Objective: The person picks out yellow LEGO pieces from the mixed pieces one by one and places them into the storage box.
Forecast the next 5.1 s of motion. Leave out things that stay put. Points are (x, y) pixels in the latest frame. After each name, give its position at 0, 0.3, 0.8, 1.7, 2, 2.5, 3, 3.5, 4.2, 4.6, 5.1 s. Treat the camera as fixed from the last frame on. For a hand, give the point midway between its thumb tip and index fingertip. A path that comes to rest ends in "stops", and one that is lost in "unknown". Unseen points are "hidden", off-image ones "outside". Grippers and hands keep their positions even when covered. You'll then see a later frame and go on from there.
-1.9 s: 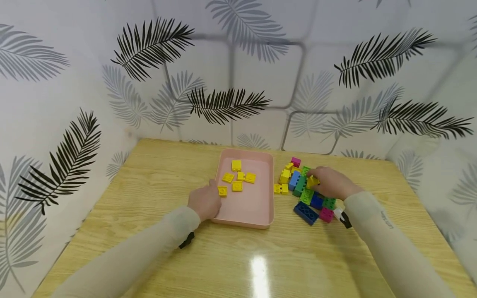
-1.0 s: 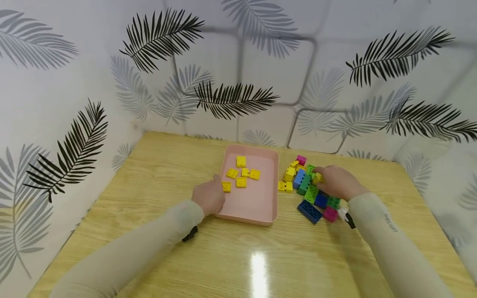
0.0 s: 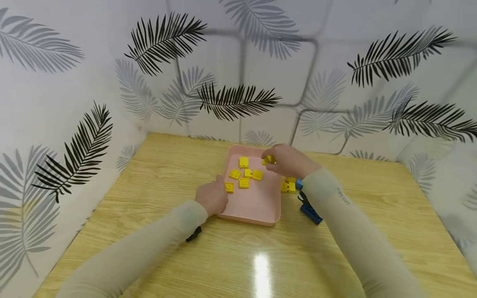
yellow square LEGO brick: (268, 159) (253, 160) (241, 166) (238, 167) (242, 169) (244, 170) stops
flat yellow LEGO tile: hidden (326, 179) (326, 179) (326, 179) (326, 179) (326, 179) (326, 179) (326, 179) (326, 177) (325, 173) (310, 163)
right hand: (263, 163) (249, 163) (239, 170) (240, 167) (243, 168) (246, 165) (276, 156) (314, 166) (316, 177) (314, 174) (297, 165)

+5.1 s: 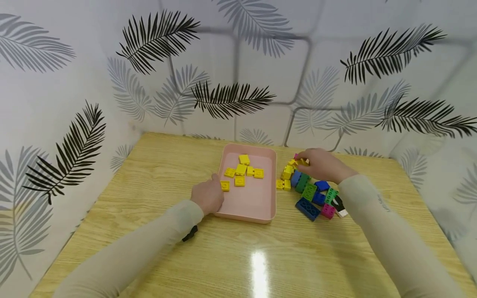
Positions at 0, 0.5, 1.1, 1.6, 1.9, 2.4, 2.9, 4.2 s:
flat yellow LEGO tile: (304, 161) (273, 157) (246, 153) (236, 156) (230, 160) stops
right hand: (292, 163) (266, 159) (243, 155) (234, 158) (229, 161) (234, 160) (252, 157) (276, 177)

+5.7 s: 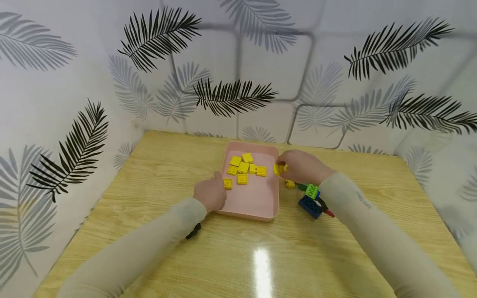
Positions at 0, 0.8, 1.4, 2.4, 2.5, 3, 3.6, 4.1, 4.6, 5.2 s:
yellow LEGO brick: (279, 169) (232, 166) (227, 173) (234, 175) stops
small yellow LEGO brick: (290, 184) (290, 184) (290, 184) (290, 184) (290, 184) (290, 184) (289, 182) (288, 184) (289, 176) (263, 160)
right hand: (276, 169) (234, 170) (231, 171) (241, 175) (245, 174) (280, 169) (286, 179) (284, 183) (283, 178) (257, 162)

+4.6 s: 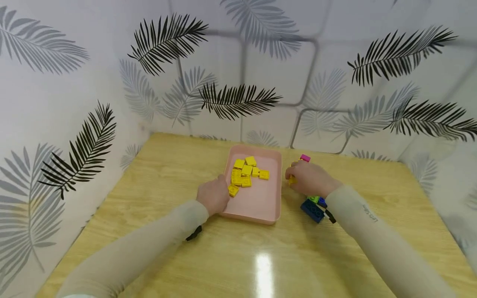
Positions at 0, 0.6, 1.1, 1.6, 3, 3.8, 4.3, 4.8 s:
small yellow LEGO brick: (291, 180) (266, 162) (258, 157) (261, 160) (261, 165) stops
large yellow LEGO brick: (295, 171) (295, 171) (295, 171) (295, 171) (295, 171) (292, 175) (291, 173) (271, 170)
right hand: (286, 181) (260, 164) (255, 160) (257, 162) (281, 158) (289, 172) (288, 169) (267, 170)

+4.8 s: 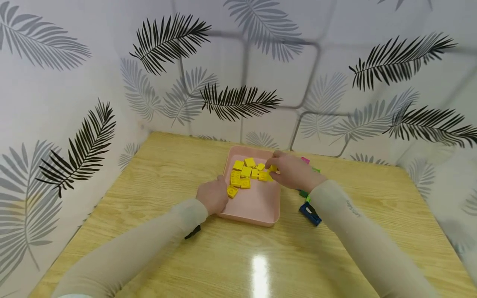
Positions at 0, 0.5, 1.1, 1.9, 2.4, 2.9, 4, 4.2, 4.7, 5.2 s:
large yellow LEGO brick: (271, 172) (260, 181) stops
yellow square LEGO plate: hidden (298, 165) (298, 165) (296, 165) (296, 166) (296, 165) (284, 166) (274, 168) (251, 191) (245, 198)
right hand: (267, 172) (256, 179) (250, 180) (280, 164) (291, 162) (290, 164) (277, 164) (266, 170) (249, 189) (242, 196)

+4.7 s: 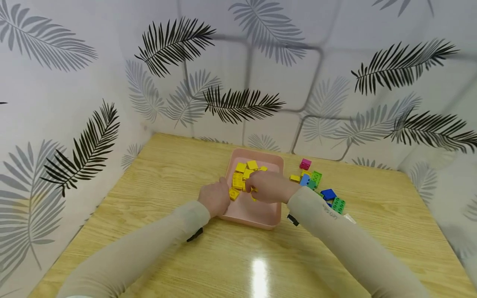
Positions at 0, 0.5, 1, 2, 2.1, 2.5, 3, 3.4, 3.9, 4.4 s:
yellow square LEGO plate: (253, 194) (246, 200) stops
small yellow LEGO piece: (306, 172) (306, 172) (306, 172) hidden hidden hidden hidden hidden (300, 165) (288, 161)
right hand: (250, 191) (244, 198) (238, 198) (288, 169) (292, 168) (296, 170) (296, 171) (296, 172) (298, 169) (282, 163)

